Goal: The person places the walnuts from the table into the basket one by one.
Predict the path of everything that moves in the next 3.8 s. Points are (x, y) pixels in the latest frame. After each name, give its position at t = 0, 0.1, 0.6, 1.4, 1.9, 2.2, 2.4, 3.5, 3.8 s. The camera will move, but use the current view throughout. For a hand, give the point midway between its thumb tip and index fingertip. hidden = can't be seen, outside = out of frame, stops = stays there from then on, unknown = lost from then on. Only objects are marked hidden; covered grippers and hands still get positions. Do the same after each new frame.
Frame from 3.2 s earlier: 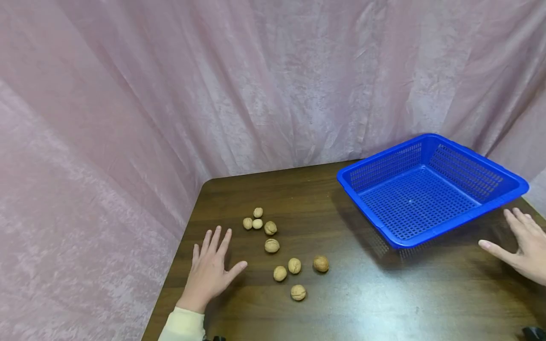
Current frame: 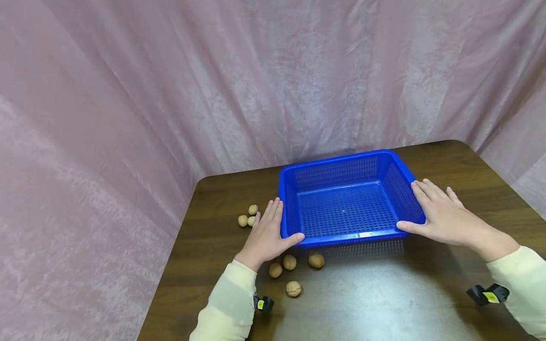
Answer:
tan walnut: (275, 270) (275, 270) (275, 270) (276, 271) (276, 271) (270, 255) (268, 236) (321, 170) (323, 177)

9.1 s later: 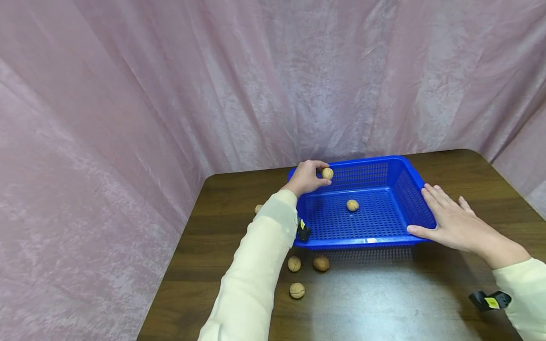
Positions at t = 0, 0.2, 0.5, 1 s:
tan walnut: (328, 173) (326, 179) (329, 185) (336, 196)
left hand: (327, 175) (326, 179) (329, 186) (334, 196)

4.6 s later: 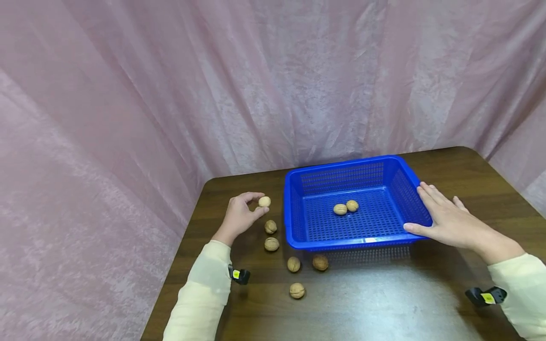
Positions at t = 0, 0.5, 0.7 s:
small pale walnut: (264, 202) (307, 175) (323, 167)
left hand: (265, 202) (307, 177) (322, 169)

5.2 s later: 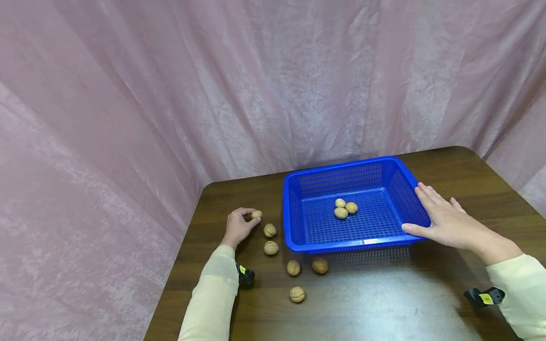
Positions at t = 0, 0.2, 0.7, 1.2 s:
tan walnut: (257, 215) (260, 209) (289, 196) (319, 184)
left hand: (256, 213) (259, 208) (288, 195) (318, 184)

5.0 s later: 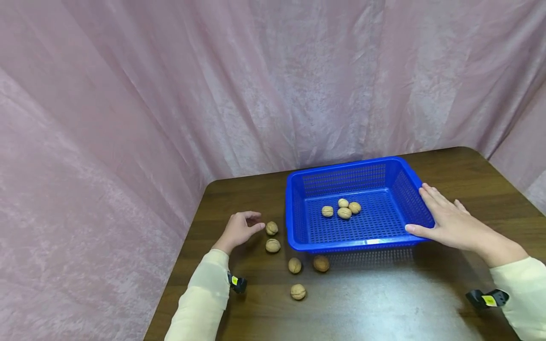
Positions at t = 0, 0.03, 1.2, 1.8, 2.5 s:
large brownish walnut: (271, 228) (271, 228) (265, 226) (264, 212) (312, 186)
left hand: (260, 219) (261, 220) (266, 224) (264, 212) (311, 186)

